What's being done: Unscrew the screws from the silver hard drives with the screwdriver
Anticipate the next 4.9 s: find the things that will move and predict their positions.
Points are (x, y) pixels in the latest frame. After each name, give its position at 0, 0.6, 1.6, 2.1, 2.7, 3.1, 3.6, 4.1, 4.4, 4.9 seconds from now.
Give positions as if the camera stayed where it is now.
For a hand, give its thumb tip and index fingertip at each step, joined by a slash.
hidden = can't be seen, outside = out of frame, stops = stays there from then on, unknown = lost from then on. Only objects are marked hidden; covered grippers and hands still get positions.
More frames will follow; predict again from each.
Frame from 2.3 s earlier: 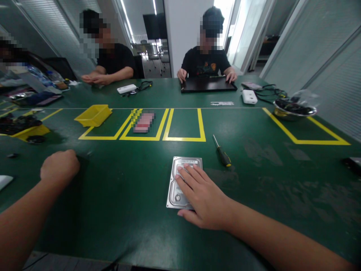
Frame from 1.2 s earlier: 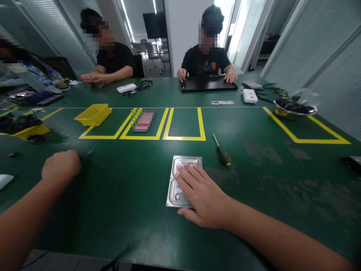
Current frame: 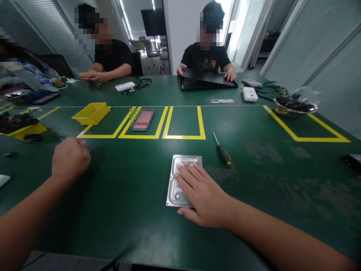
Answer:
left hand: (86, 143)/(82, 147) (179, 149)/(180, 149) (171, 153)/(173, 155) stops

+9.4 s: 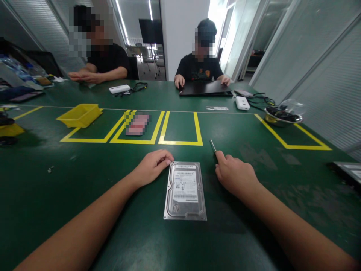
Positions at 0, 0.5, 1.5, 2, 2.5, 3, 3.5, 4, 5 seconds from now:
black and yellow screwdriver: (220, 160) (226, 149) (183, 116) (171, 129) (170, 135) (170, 136) (170, 135) (169, 137) (167, 139)
left hand: (170, 161)/(172, 163) (170, 161)/(171, 163) (171, 161)/(173, 162) (171, 160)/(172, 163) (170, 161)/(171, 164) (170, 160)/(170, 164) (169, 160)/(170, 164) (170, 161)/(170, 163) (180, 180)/(176, 163)
right hand: (218, 164)/(218, 159) (222, 150)/(225, 147) (183, 102)/(179, 98) (169, 126)/(166, 121) (167, 130)/(165, 126) (168, 131)/(165, 127) (168, 131)/(166, 127) (166, 134)/(164, 128) (172, 136)/(160, 132)

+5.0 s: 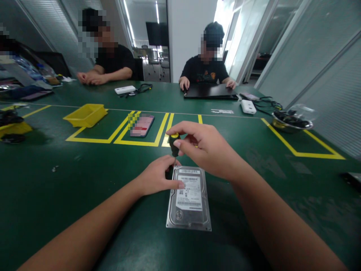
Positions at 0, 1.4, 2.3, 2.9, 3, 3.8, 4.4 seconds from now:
black and yellow screwdriver: (175, 145) (175, 149) stops
right hand: (179, 141)/(166, 137) (171, 143)/(169, 142) (169, 145)/(166, 143) (172, 144)/(169, 142) (172, 143)/(170, 144) (172, 145)/(169, 145) (172, 146)/(167, 140)

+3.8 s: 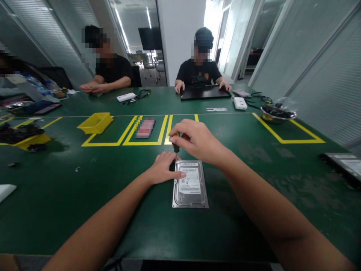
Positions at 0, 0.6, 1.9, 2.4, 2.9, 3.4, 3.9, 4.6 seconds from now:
left hand: (185, 175)/(179, 163) (184, 173)/(178, 162) (178, 168)/(177, 161) stops
right hand: (173, 139)/(170, 139) (173, 139)/(169, 135) (174, 138)/(170, 138) (176, 137)/(168, 137) (176, 136)/(168, 135) (176, 134)/(169, 134) (179, 135)/(165, 135) (175, 136)/(171, 136)

